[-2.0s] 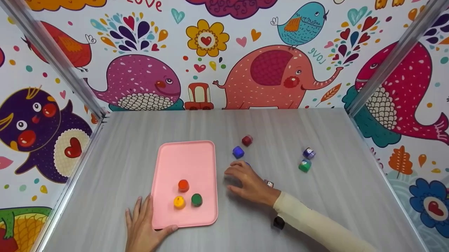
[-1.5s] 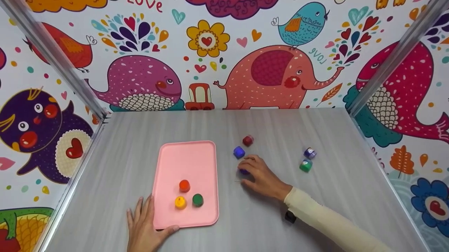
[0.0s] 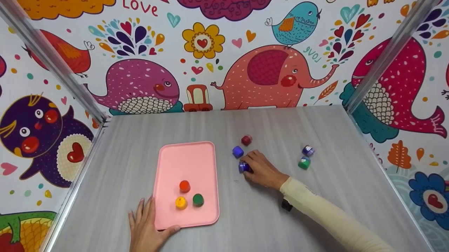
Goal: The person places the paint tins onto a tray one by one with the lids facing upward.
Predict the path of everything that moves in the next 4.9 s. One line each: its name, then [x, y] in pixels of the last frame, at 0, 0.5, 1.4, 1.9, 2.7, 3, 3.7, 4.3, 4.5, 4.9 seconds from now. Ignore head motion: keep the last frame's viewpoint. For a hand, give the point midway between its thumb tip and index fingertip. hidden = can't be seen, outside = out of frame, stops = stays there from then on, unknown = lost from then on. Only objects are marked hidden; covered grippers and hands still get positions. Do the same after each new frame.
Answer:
dark blue paint tin: [243, 167] [245, 168] [244, 166] [242, 166] [236, 168] [233, 170] [223, 173] [214, 175] [210, 178] [205, 183]
right hand: [242, 170] [242, 170] [241, 170] [240, 170] [233, 172] [230, 175] [219, 177] [209, 181] [207, 183] [202, 188]

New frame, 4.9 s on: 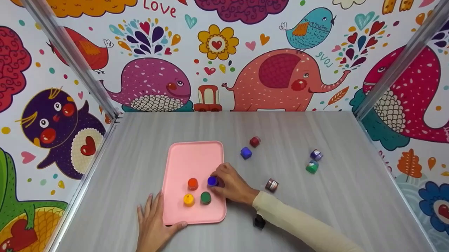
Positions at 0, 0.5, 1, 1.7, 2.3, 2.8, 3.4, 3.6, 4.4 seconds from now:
right hand: [209, 186] [205, 187] [208, 185] [230, 178] [246, 177] [259, 181] [265, 187] [266, 187] [268, 189]

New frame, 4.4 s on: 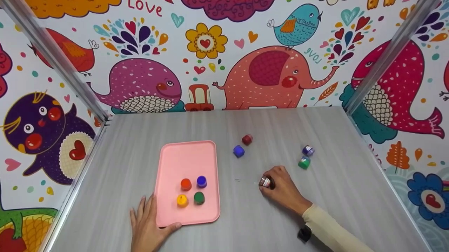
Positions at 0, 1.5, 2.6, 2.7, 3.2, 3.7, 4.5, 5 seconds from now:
brown paint tin: [267, 183] [259, 174] [244, 173] [242, 173] [234, 172] [226, 171] [215, 168] [208, 168]
right hand: [262, 186] [254, 178] [239, 178] [238, 178] [230, 177] [221, 176] [211, 173] [203, 174]

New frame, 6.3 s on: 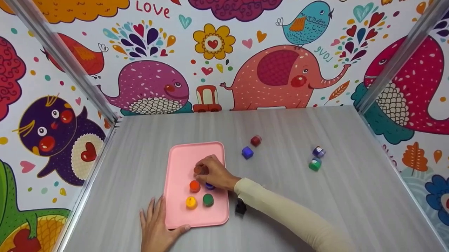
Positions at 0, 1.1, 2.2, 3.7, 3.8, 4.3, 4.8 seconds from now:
light blue paint tin: [247, 153] [247, 153] hidden [254, 159] stops
right hand: [195, 177] [201, 173] [233, 155] [250, 162] stops

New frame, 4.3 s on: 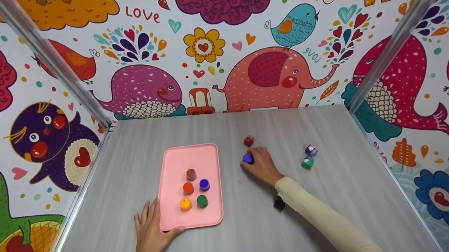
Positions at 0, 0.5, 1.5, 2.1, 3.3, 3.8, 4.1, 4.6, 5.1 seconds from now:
light blue paint tin: [248, 159] [249, 158] [241, 163] [230, 167] [213, 170] [207, 170] stops
right hand: [244, 162] [245, 161] [237, 166] [226, 170] [208, 174] [202, 175] [203, 175] [207, 170] [220, 164]

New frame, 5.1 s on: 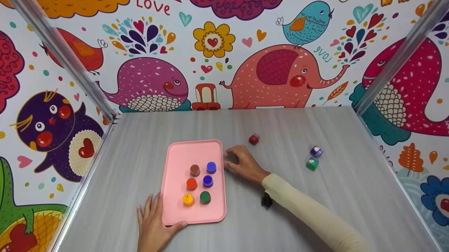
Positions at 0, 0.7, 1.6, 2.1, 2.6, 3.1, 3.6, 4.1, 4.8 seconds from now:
dark red paint tin: [254, 139] hidden [254, 138] [255, 138] [254, 145] [253, 150] [252, 152] [252, 153] [246, 153]
right hand: [225, 161] [244, 148] [256, 139] [253, 140] [251, 148] [250, 153] [250, 156] [250, 158] [243, 159]

